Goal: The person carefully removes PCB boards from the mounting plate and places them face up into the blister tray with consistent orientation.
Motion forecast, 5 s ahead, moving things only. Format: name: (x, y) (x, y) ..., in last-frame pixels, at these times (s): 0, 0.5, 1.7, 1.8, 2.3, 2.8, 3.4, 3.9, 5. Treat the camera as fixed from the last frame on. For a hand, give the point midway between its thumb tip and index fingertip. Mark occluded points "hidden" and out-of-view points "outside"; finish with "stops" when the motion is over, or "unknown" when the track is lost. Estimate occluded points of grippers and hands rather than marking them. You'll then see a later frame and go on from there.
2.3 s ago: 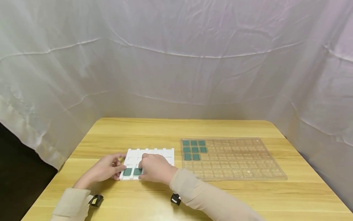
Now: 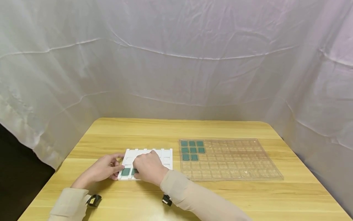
small green PCB board: (135, 172) (135, 172) (140, 169) (143, 167) (162, 155) (176, 151) (186, 150) (192, 150) (201, 154)
right hand: (139, 173) (139, 174) (144, 171) (147, 169) (162, 157) (174, 151) (184, 153) (190, 152) (199, 156)

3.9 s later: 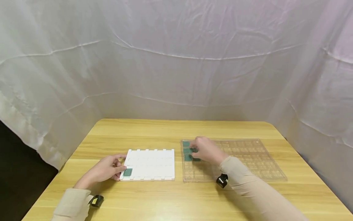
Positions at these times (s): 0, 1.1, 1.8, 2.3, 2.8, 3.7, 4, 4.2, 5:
small green PCB board: (194, 151) (203, 154) (205, 156) (204, 158) (204, 158) hidden hidden hidden (204, 158)
right hand: (192, 152) (201, 157) (204, 158) (205, 158) (204, 159) (199, 157) (189, 159) (180, 160) (137, 172)

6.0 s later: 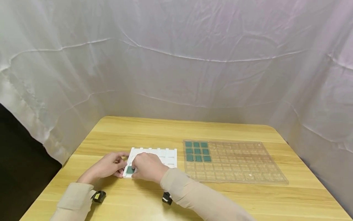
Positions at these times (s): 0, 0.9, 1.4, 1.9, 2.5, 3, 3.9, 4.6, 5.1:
small green PCB board: (130, 170) (130, 170) (130, 170) (130, 170) (132, 169) (136, 167) (149, 163) (165, 159) (176, 156)
right hand: (134, 174) (135, 173) (133, 173) (134, 173) (135, 172) (140, 170) (151, 167) (167, 161) (177, 158)

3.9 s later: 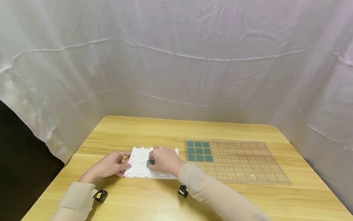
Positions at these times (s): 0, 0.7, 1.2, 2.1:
small green PCB board: (151, 163) (167, 159) (178, 156) (199, 156)
right hand: (152, 166) (168, 160) (178, 158) (197, 159)

